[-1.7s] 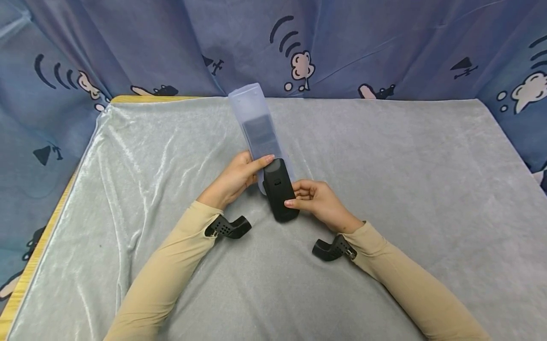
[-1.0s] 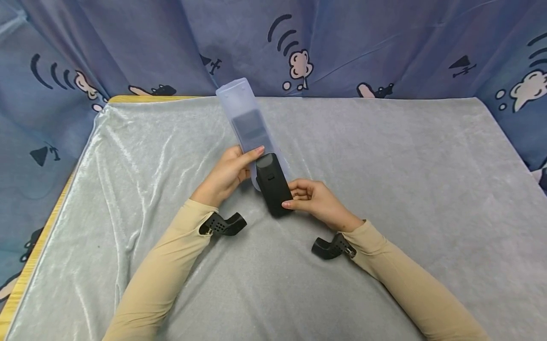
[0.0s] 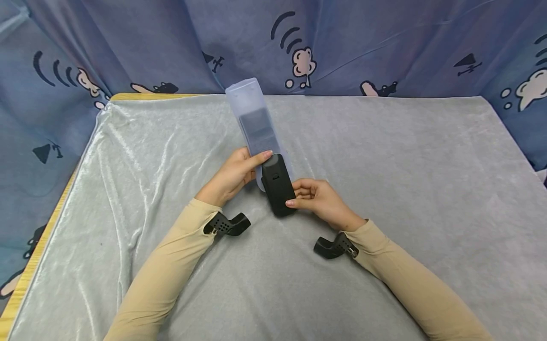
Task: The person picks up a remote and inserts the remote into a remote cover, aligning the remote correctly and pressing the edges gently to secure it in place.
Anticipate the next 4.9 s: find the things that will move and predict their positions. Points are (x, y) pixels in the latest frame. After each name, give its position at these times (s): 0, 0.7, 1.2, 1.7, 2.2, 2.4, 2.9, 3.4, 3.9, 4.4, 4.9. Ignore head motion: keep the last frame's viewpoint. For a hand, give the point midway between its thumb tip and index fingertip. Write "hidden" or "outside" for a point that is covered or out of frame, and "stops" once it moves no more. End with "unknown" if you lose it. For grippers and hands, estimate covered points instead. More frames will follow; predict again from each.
left hand: (281, 154) (282, 155) (282, 156) (284, 158) (286, 160) (286, 160) (288, 161) (289, 162) (289, 164) (290, 166) (284, 158)

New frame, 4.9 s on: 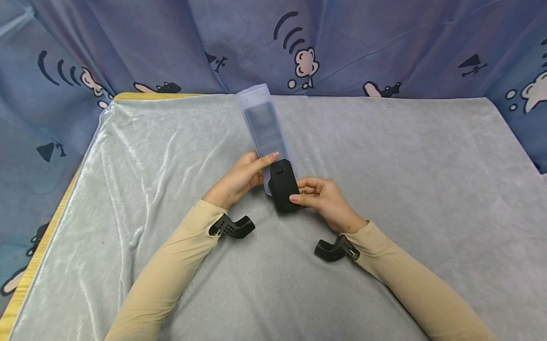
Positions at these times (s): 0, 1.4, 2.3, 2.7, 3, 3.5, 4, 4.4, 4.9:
translucent silicone remote cover: (268, 140) (268, 145) (272, 148) (272, 149) (272, 149) (273, 149) (273, 150) (271, 148) (265, 145)

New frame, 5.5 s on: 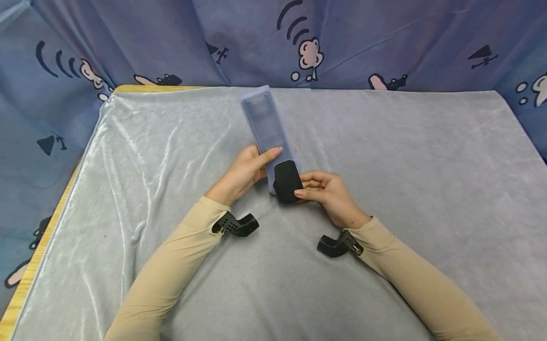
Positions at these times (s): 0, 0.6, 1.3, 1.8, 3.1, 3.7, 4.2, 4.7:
translucent silicone remote cover: (271, 141) (273, 143) (273, 142) (275, 143) (280, 151) (268, 145) (272, 148) (273, 150)
left hand: (292, 148) (295, 150) (295, 153) (295, 160) (296, 164) (286, 150) (290, 151) (292, 153)
right hand: (304, 187) (304, 186) (304, 185) (308, 180) (315, 185) (312, 179) (310, 183) (307, 193)

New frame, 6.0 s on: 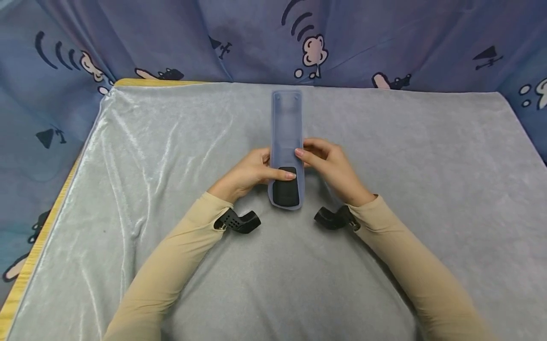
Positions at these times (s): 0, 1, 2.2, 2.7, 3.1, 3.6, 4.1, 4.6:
black remote control: (287, 150) (313, 139) (317, 138) (318, 138) (317, 139) (322, 131) (325, 132) (320, 136)
translucent silicone remote cover: (287, 150) (313, 138) (317, 138) (317, 139) (317, 139) (321, 131) (324, 132) (320, 135)
left hand: (304, 166) (296, 190) (297, 177) (298, 180) (296, 183) (297, 183) (300, 181) (301, 180)
right hand: (304, 148) (324, 138) (331, 135) (332, 134) (331, 133) (335, 131) (337, 130) (331, 132)

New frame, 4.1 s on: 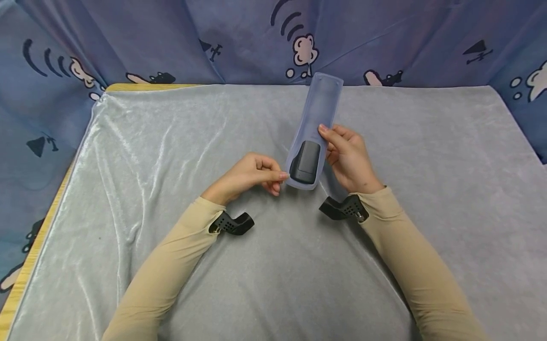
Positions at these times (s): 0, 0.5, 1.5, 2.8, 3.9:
black remote control: (315, 132) (311, 136) (308, 137) (284, 147) (277, 151)
translucent silicone remote cover: (315, 132) (311, 135) (308, 136) (284, 147) (277, 152)
left hand: (293, 181) (294, 181) (291, 162) (294, 152) (289, 151)
right hand: (327, 130) (322, 132) (319, 134) (301, 147) (298, 162)

